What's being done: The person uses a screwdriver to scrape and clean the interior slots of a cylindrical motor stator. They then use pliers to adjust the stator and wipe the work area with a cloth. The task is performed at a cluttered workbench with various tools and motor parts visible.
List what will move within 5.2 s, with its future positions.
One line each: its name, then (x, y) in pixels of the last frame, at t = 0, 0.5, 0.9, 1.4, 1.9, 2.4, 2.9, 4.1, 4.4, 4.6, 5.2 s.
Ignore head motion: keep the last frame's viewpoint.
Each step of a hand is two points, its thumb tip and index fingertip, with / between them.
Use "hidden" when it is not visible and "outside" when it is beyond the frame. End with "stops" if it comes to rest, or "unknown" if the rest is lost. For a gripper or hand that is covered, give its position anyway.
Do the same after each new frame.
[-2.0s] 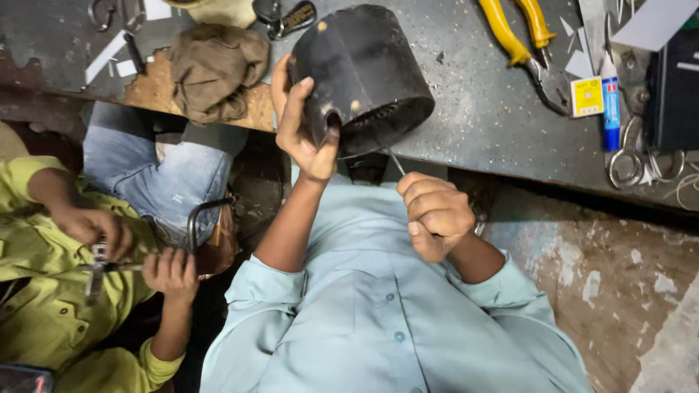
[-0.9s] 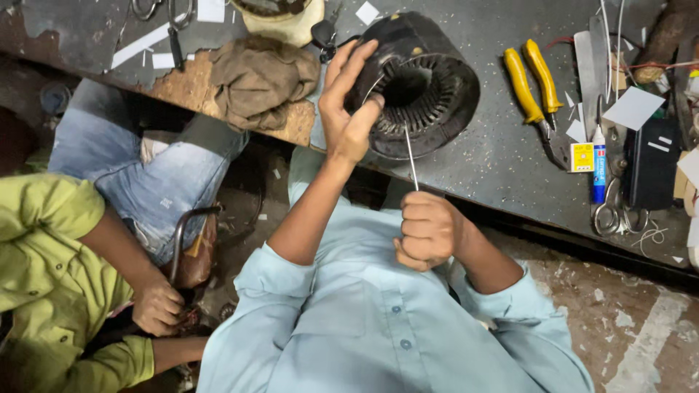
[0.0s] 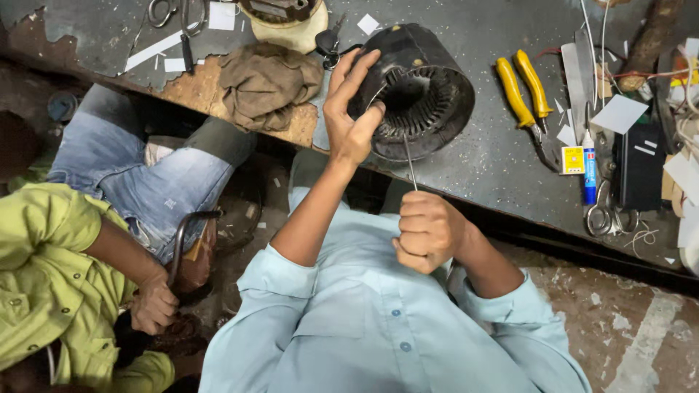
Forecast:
black cylindrical motor stator: (411, 92) (411, 96) (399, 97) (398, 93) (402, 91) (396, 98) (388, 94) (390, 96) (391, 112) (395, 122) (396, 131)
green-handled screwdriver: (415, 188) (415, 165) (421, 204) (405, 191) (398, 182) (385, 181) (377, 167) (381, 189) (383, 195) (406, 199) (413, 197)
left hand: (377, 111)/(374, 58) (379, 122)/(378, 66) (362, 120)/(358, 65) (359, 112)/(354, 59) (361, 112)/(355, 59) (358, 121)/(353, 69) (349, 118)/(340, 65) (355, 130)/(342, 79) (359, 138)/(350, 95) (366, 150)/(357, 115) (371, 167)/(358, 129)
right hand: (392, 239)/(428, 244) (399, 197)/(429, 204) (405, 252)/(439, 257) (384, 243)/(417, 247) (376, 230)/(410, 236) (356, 221)/(385, 230) (351, 202)/(376, 209) (362, 187)/(387, 192) (362, 233)/(389, 240) (389, 243)/(409, 250) (410, 240)/(417, 248)

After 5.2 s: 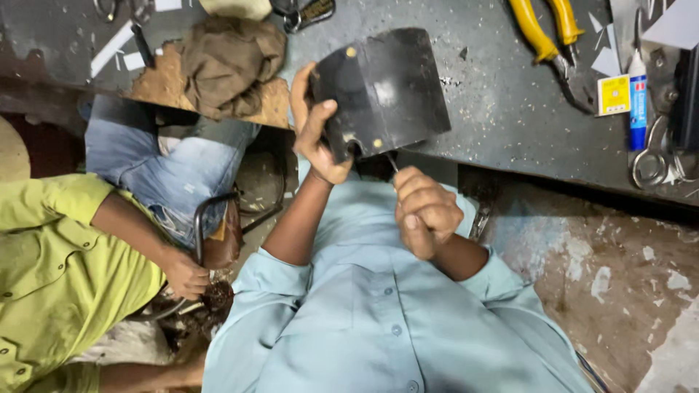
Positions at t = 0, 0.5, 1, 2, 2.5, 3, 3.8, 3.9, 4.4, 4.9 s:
black cylindrical motor stator: (379, 95) (377, 93) (361, 52) (390, 62) stops
green-handled screwdriver: (400, 175) (409, 187) (579, 169) (458, 131) stops
yellow-handled pliers: (554, 46) (554, 46) (554, 46) (554, 46) (557, 15) (464, 17) (483, 14) (402, 37) (497, 64) (475, 63)
left hand: (357, 141)/(335, 100) (356, 139)/(332, 95) (321, 85)/(298, 18) (385, 142)/(359, 96) (378, 120)/(323, 45) (377, 121)/(322, 47) (371, 121)/(322, 48) stops
right hand: (405, 219)/(416, 225) (417, 218)/(431, 233) (554, 204)/(554, 199) (528, 71)/(558, 54) (549, 45)/outside (433, 63)/outside (407, 84)/outside (396, 99)/outside (439, 105)/(499, 12) (438, 101)/(498, 19)

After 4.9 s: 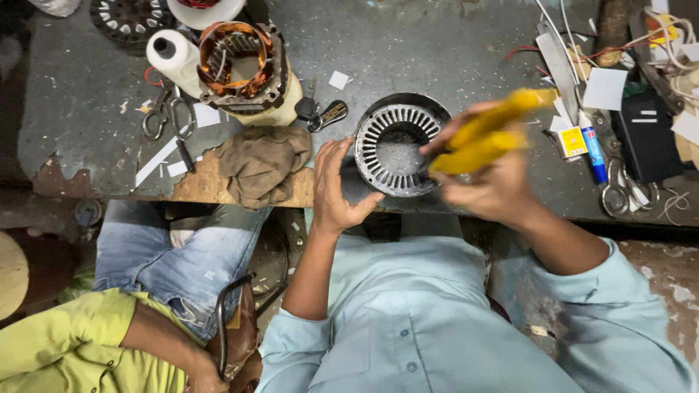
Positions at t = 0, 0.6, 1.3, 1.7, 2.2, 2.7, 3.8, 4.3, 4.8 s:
green-handled screwdriver: (489, 192) (489, 192) (489, 192) (489, 192) (489, 192) (489, 192) (506, 185) (471, 135) (499, 112)
yellow-handled pliers: (481, 142) (436, 134) (463, 85) (485, 69) (569, 91) (519, 125) (529, 118) stops
left hand: (383, 192)/(343, 143) (382, 192)/(343, 143) (383, 189)/(344, 142) (381, 189)/(345, 142) (379, 188)/(344, 143) (381, 188)/(347, 143) (396, 189)/(364, 144) (397, 185)/(365, 141) (409, 200)/(370, 145)
right hand: (449, 170)/(488, 112) (413, 168)/(442, 107) (420, 117)/(465, 57) (441, 106)/(491, 48) (477, 125)/(545, 57) (465, 124)/(507, 95) (528, 180)/(534, 156) (527, 153)/(519, 126) (557, 118)/(540, 108)

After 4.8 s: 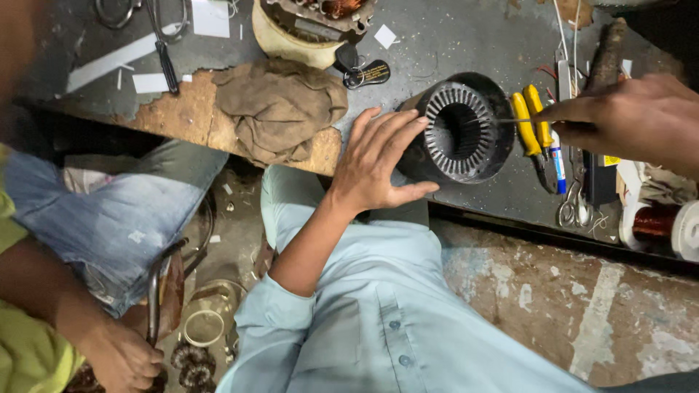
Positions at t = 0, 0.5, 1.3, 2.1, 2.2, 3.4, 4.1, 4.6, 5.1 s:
black cylindrical motor stator: (457, 129) (457, 132) (460, 116) (504, 140) (501, 140) (496, 139) (491, 122) (491, 112) (499, 127)
green-handled screwdriver: (541, 120) (534, 122) (547, 140) (562, 179) (560, 181) (538, 177) (531, 168) (544, 164) hidden
left hand: (435, 187)/(421, 120) (474, 193)/(434, 113) (433, 102)/(424, 56) (504, 135)/(536, 100) (500, 131)/(531, 96) (510, 126)/(534, 99) (489, 102)/(517, 71) (482, 97)/(515, 63) (519, 115)/(543, 94)
right hand: (565, 138)/(546, 125) (559, 142)/(547, 117) (553, 170)/(537, 142) (551, 205)/(538, 179) (549, 204)/(537, 179) (523, 192)/(523, 182) (498, 146)/(504, 138) (495, 132)/(502, 125) (485, 118)/(492, 112)

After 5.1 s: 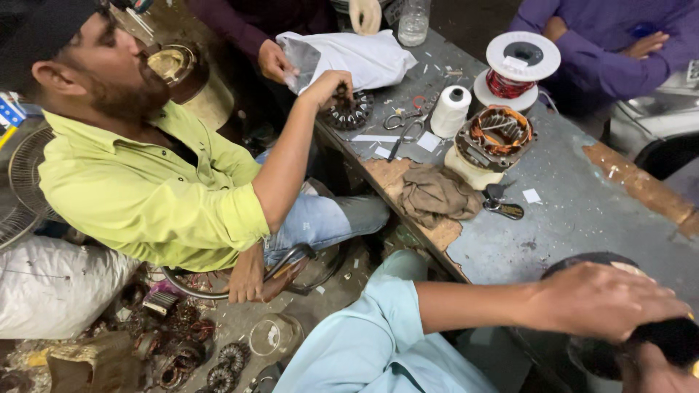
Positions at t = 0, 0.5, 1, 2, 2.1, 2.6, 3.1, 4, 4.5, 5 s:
black cylindrical motor stator: (623, 319) (623, 311) (623, 316) (594, 288) (589, 276) (559, 261) (556, 257) stops
green-handled screwdriver: hidden hidden hidden hidden hidden (668, 382) outside outside stops
left hand: (648, 314)/(683, 306) (608, 287)/(678, 274) (636, 304)/(678, 298) (565, 250)/(605, 231) (557, 243)/(586, 220) (527, 247)/(531, 216) (487, 241)/(498, 223) (484, 229)/(491, 215) (485, 228)/(494, 212) (439, 206)/(443, 178)
right hand: (621, 320)/(633, 320) (626, 323)/(636, 325) (623, 334)/(632, 337) (634, 336)/(639, 331) (640, 338)/(645, 331) (642, 346)/(644, 332) outside (657, 392)/(677, 391) (629, 383)/(662, 387) (482, 276)/(526, 259)

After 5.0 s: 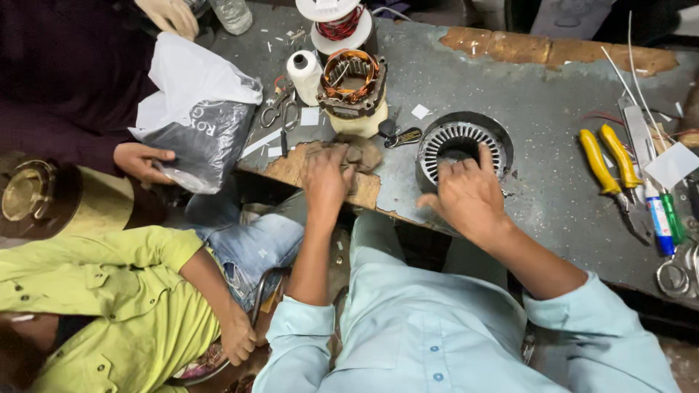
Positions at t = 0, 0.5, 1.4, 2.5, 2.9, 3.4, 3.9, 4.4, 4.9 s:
black cylindrical motor stator: (464, 156) (524, 107) (516, 72) (516, 69) (517, 67) (526, 56) (468, 56) stops
brown cloth rag: (347, 162) (347, 172) (371, 165) (397, 161) (423, 69) (388, 157) (410, 107) (454, 111) (463, 145)
keys with black fob: (400, 134) (400, 134) (391, 132) (319, 153) stops
left hand: (355, 166)/(344, 140) (343, 171)/(335, 155) (370, 168)/(361, 145) (395, 161)/(395, 135) (427, 50)/(438, 24) (398, 154)/(393, 130) (418, 117)/(409, 81) (464, 107)/(465, 94) (463, 146)/(468, 122)
right hand: (420, 207)/(447, 169) (525, 79)/(538, 76) (389, 138)/(383, 132) (447, 95)/(493, 60) (464, 93)/(494, 71) (502, 54)/(524, 48) (421, 84)/(447, 58) (546, 127)/(557, 96) (606, 203)/(617, 170)

